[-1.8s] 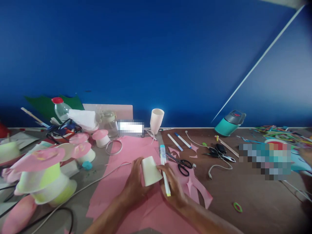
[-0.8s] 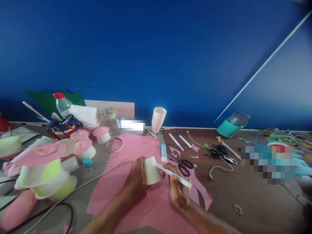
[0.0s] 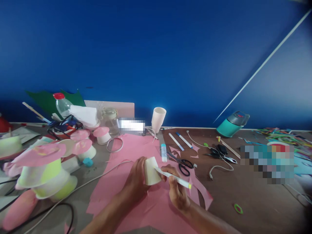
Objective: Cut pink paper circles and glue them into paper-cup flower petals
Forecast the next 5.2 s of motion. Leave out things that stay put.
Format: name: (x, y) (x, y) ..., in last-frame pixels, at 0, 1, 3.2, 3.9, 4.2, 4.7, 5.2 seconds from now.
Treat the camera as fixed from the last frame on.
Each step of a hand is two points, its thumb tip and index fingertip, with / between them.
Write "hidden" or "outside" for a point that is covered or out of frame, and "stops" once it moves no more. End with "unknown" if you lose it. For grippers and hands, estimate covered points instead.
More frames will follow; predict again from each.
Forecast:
right hand: (172, 176)/(161, 172) (167, 171)/(163, 169) (169, 175)/(161, 173) (167, 174)/(161, 171) (167, 174)/(161, 172) (168, 177)/(161, 173) (165, 177)/(158, 174)

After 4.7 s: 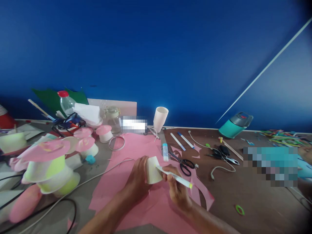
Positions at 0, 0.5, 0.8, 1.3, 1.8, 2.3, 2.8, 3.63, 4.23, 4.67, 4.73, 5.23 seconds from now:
left hand: (149, 176)/(147, 157) (149, 176)/(147, 158) (149, 177)/(148, 158) (149, 177)/(147, 158) (149, 176)/(147, 158) (150, 176)/(147, 158) (150, 176)/(148, 158) (150, 177)/(148, 158) (152, 177)/(148, 157) (153, 174)/(147, 156) (153, 173)/(147, 155) (156, 175)/(147, 154)
right hand: (169, 176)/(162, 172) (167, 177)/(160, 173) (169, 176)/(162, 172) (170, 176)/(162, 173) (170, 175)/(162, 173) (170, 178)/(162, 174) (172, 177)/(163, 174) (172, 174)/(164, 174) (174, 174)/(164, 171) (170, 169)/(165, 164) (169, 169)/(165, 164) (162, 173)/(160, 163)

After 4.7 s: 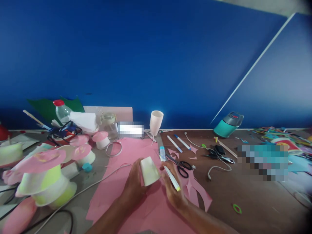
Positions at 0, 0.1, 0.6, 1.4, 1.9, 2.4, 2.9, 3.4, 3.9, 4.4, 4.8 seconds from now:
white paper cup with yellow coloring: (149, 171) (149, 170) (149, 171) (154, 178) (149, 173) (149, 176) (151, 178) stops
white marker with yellow end: (172, 178) (172, 178) (167, 178) (166, 185) (162, 180) (169, 184) (168, 182) stops
right hand: (166, 172)/(161, 168) (166, 173)/(161, 168) (159, 176)/(157, 166) (161, 188)/(156, 175) (160, 184)/(154, 171) (164, 184)/(156, 177) (164, 181)/(156, 176) (165, 182)/(157, 177) (164, 180)/(158, 176) (162, 182)/(156, 176) (165, 181)/(157, 176)

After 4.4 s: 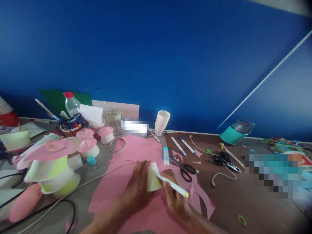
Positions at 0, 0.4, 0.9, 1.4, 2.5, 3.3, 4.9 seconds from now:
white paper cup with yellow coloring: (154, 177) (154, 177) (154, 177) (154, 177) (153, 177) (153, 177) (142, 161)
left hand: (154, 182)/(153, 163) (154, 182)/(153, 164) (154, 181)/(153, 163) (152, 181)/(153, 163) (152, 181)/(153, 163) (152, 180)/(153, 163) (144, 164)/(137, 152)
right hand: (166, 183)/(160, 176) (169, 182)/(161, 177) (167, 182)/(161, 177) (168, 183)/(162, 178) (168, 184)/(161, 179) (170, 182)/(161, 179) (164, 176)/(160, 166)

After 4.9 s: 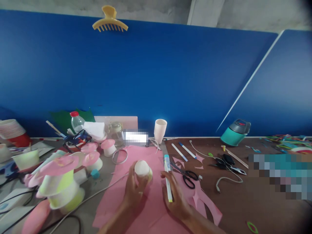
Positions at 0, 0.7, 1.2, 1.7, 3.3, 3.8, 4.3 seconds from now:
white paper cup with yellow coloring: (143, 171) hidden hidden hidden (122, 168) stops
white marker with yellow end: (169, 189) (156, 194) (161, 188) (163, 191) (169, 202) (155, 212) (173, 171)
small pink paper sheet: (154, 198) (154, 198) (154, 198) (146, 205) (135, 198) (144, 208) (141, 199)
right hand: (166, 185)/(160, 174) (151, 206)/(147, 188) (161, 191)/(154, 183) (161, 188)/(156, 186) (164, 197)/(161, 198) (149, 218)/(144, 206) (164, 169)/(165, 162)

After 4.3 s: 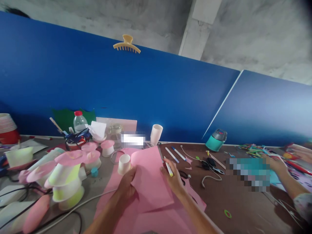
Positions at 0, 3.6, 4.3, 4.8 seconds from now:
small pink paper sheet: (150, 179) (148, 165) (148, 160) (155, 172)
right hand: (161, 166)/(162, 161) (162, 170)/(159, 169) (138, 190)/(136, 188) (169, 176)/(167, 173)

